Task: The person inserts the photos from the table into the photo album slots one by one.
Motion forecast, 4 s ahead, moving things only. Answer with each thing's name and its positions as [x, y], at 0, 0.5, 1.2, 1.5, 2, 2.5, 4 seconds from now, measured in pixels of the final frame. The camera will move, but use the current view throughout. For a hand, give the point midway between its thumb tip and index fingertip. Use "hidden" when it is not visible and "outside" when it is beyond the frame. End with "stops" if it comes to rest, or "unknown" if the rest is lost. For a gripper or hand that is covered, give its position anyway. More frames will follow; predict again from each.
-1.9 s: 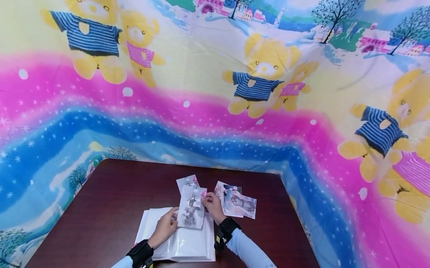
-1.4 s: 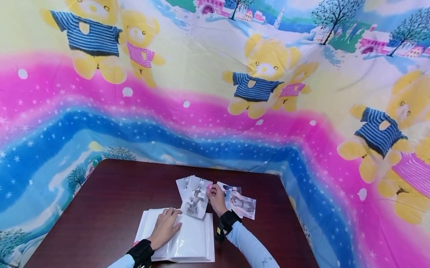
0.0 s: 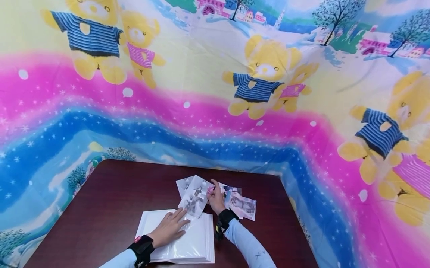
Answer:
gray photo with pink corner: [196, 197] [195, 198] [193, 204] [192, 209] [191, 216] [188, 226] [182, 230]
left hand: [187, 227] [187, 228] [187, 227] [187, 226] [188, 226] [188, 226] [184, 212]
right hand: [209, 187] [206, 188] [203, 192] [198, 195] [195, 202] [193, 211] [192, 202]

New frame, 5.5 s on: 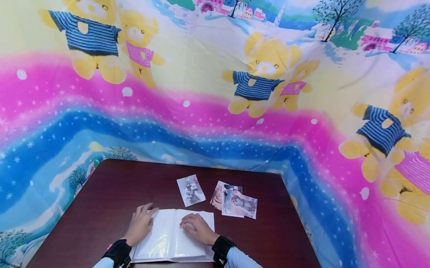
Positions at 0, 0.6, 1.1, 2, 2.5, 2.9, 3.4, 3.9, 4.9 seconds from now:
gray photo with pink corner: [191, 191] [191, 191] [190, 191] [193, 190] [198, 188] [190, 204] [190, 216] [195, 210] [196, 190]
left hand: [155, 215] [181, 225] [179, 229] [182, 230] [182, 219] [179, 209] [179, 217] [180, 219] [187, 227]
right hand: [182, 226] [202, 199] [200, 198] [205, 196] [209, 200] [202, 218] [201, 219] [208, 204] [208, 189]

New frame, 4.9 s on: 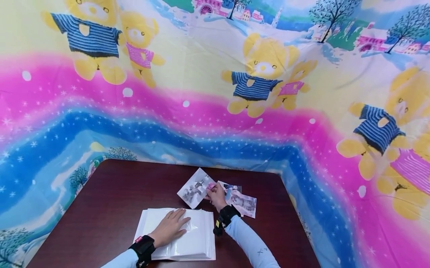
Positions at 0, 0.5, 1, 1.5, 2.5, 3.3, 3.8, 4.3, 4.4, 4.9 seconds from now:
gray photo with pink corner: [196, 188] [196, 195] [195, 196] [195, 197] [191, 209] [190, 217] [189, 223] [188, 226] stops
right hand: [208, 188] [208, 188] [206, 186] [206, 188] [197, 194] [194, 204] [193, 209] stops

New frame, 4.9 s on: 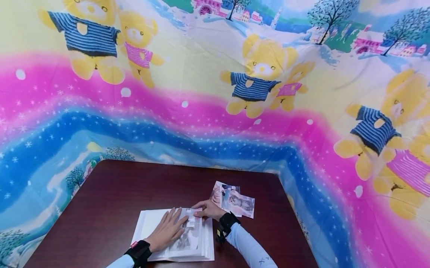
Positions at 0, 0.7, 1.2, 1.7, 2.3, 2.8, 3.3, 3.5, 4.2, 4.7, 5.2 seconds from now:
pastel kitten photo: [239, 203] [239, 203] [239, 203] [239, 203] [239, 203] [239, 203] [239, 203] [239, 203] [238, 203] [226, 198] [213, 200]
left hand: [186, 224] [187, 222] [170, 204] [148, 211] [159, 219] [182, 230] [182, 230] [182, 230] [184, 231] [186, 228] [188, 223]
right hand: [193, 212] [197, 208] [174, 218] [171, 245] [181, 235] [221, 213] [249, 208] [248, 208] [253, 206] [240, 205] [222, 211]

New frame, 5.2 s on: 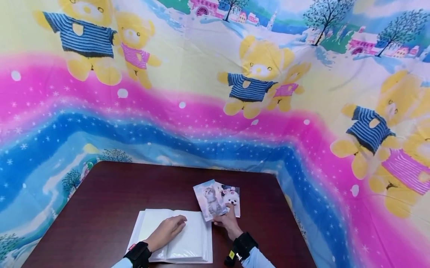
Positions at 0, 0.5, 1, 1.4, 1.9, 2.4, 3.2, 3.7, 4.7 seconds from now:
pastel kitten photo: [211, 200] [197, 209] [195, 210] [193, 218] [195, 212] [199, 193] [197, 193] [196, 197] [191, 204]
right hand: [220, 211] [201, 222] [196, 223] [203, 213] [207, 201] [213, 184] [212, 188] [209, 189] [200, 191]

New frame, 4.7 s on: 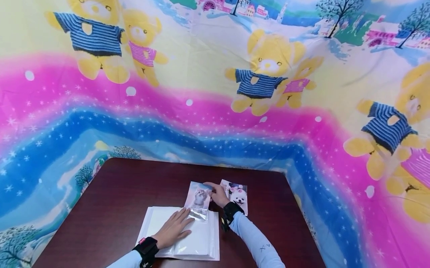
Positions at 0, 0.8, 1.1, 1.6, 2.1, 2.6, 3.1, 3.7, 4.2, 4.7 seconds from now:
pastel kitten photo: [198, 202] [196, 217] [195, 222] [193, 227] [193, 229] [192, 228] hidden hidden hidden hidden
left hand: [192, 226] [192, 225] [192, 225] [193, 225] [192, 225] [192, 222] [182, 203] [162, 204] [156, 214] [163, 218]
right hand: [207, 189] [201, 202] [200, 208] [199, 210] [199, 211] [201, 206] [184, 216] [173, 232] [182, 231] [202, 233]

